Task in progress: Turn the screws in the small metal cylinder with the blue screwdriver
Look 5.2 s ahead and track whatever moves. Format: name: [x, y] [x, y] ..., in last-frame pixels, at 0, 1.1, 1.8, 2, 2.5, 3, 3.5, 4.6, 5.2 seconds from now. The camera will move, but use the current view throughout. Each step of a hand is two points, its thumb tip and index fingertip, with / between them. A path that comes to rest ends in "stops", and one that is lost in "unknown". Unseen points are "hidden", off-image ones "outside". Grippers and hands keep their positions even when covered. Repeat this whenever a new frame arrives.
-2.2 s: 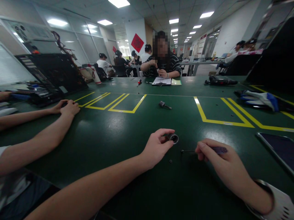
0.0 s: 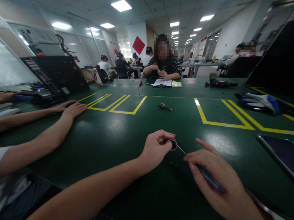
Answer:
blue screwdriver: [202, 171] [198, 178] [194, 173] [190, 174] [189, 175] [190, 164] [188, 155] [194, 143] [188, 136]
small metal cylinder: [172, 144] [167, 135] [172, 140] [170, 141] [169, 141] [152, 122] [143, 114] [169, 131] [169, 133]
left hand: [173, 143]/[175, 139] [169, 138]/[168, 129] [174, 144]/[173, 134] [171, 142]/[171, 136] [170, 143]/[169, 137] [155, 127]/[154, 116] [144, 116]/[145, 111] [171, 135]/[173, 133] [172, 136]/[173, 135]
right hand: [193, 170]/[186, 163] [192, 177]/[190, 182] [189, 171]/[180, 166] [188, 173]/[178, 169] [186, 173]/[176, 168] [185, 165]/[178, 161] [185, 158]/[179, 155] [185, 139]/[184, 144] [187, 132]/[184, 137]

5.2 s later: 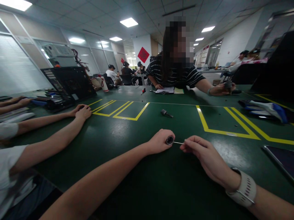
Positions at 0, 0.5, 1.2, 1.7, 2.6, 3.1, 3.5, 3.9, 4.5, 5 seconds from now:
blue screwdriver: [187, 144] [184, 143] [183, 138] [184, 140] [187, 141] [191, 140] [181, 146] [180, 138] stops
small metal cylinder: [170, 140] [168, 136] [168, 138] [168, 138] [164, 135] stops
left hand: [172, 144]/[173, 143] [173, 140]/[171, 138] [173, 141]/[172, 140] [169, 140]/[171, 138] [168, 140]/[169, 136] [167, 141]/[170, 136] [165, 138]/[168, 137] stops
right hand: [185, 140]/[183, 145] [186, 141]/[183, 144] [181, 130]/[180, 139] [180, 135]/[178, 142] [183, 133]/[183, 143] [189, 132]/[187, 141] [174, 144]/[173, 148] [180, 131]/[178, 139] stops

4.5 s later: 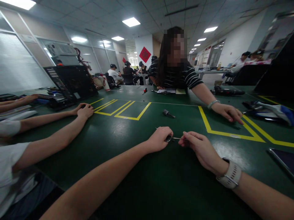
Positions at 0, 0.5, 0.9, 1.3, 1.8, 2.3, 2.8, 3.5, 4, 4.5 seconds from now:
blue screwdriver: [184, 139] [184, 139] [186, 139] [186, 138] [188, 142] [186, 139] [186, 140] [187, 140] [188, 137] [191, 137]
right hand: [183, 132]/[181, 139] [183, 132]/[181, 138] [185, 131]/[184, 139] [185, 134]/[182, 140] [181, 138]/[180, 145] [186, 130]/[184, 137] [183, 134]/[183, 143] [184, 133]/[184, 143] [185, 129]/[185, 136] [189, 129]/[189, 136]

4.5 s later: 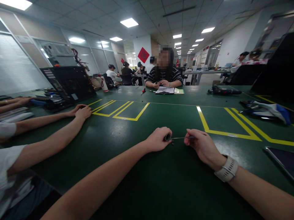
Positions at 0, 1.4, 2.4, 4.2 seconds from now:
blue screwdriver: [188, 137] [172, 127] [202, 108] hidden
small metal cylinder: [168, 137] [163, 140] [192, 110] [188, 104]
left hand: [171, 142]/[171, 138] [160, 122]/[162, 122] [163, 125]/[164, 125] [166, 126]/[166, 127]
right hand: [186, 129]/[187, 136] [167, 143]/[165, 136] [195, 115]/[197, 114] [220, 111]/[226, 121]

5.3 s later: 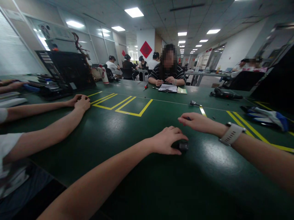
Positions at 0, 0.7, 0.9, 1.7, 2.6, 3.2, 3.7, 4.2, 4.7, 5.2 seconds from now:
blue screwdriver: [187, 119] [207, 143] [207, 150] [205, 145] [201, 144] [202, 147] [200, 151] stops
small metal cylinder: [181, 145] [173, 137] [174, 138] [173, 140] [172, 138] [171, 136] [172, 136] [170, 134] [171, 136] [173, 137]
left hand: [181, 154]/[188, 141] [179, 142]/[182, 136] [184, 145]/[182, 139] [185, 145]/[181, 142] [184, 143]/[180, 140] [181, 140]/[178, 138] [180, 141]/[178, 139] [182, 139]/[177, 137] [180, 141]/[178, 138] [180, 140]/[178, 138]
right hand: [179, 121]/[181, 127] [212, 135]/[201, 141] [204, 149]/[196, 152] [205, 138]/[197, 145] [199, 141]/[192, 143] [199, 146]/[191, 146] [194, 151]/[187, 149] [192, 153]/[185, 148] [193, 149]/[186, 146] [193, 150]/[187, 149]

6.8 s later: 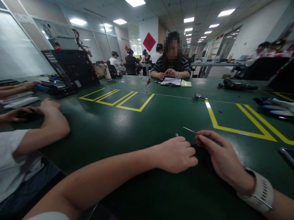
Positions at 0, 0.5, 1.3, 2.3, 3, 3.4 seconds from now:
blue screwdriver: [204, 136] [215, 136] [216, 148] [209, 149] [223, 150] [223, 144]
small metal cylinder: [179, 139] [179, 140] [177, 129] [176, 116] [172, 124] [172, 124]
left hand: [193, 167]/[189, 162] [190, 145]/[183, 142] [185, 135]/[183, 129] [186, 122]/[184, 116] [180, 128]/[179, 122] [180, 129]/[179, 122]
right hand: [198, 136]/[198, 134] [208, 128]/[207, 135] [204, 139]/[209, 154] [199, 161]/[194, 173] [205, 150]/[193, 154] [206, 147]/[199, 154]

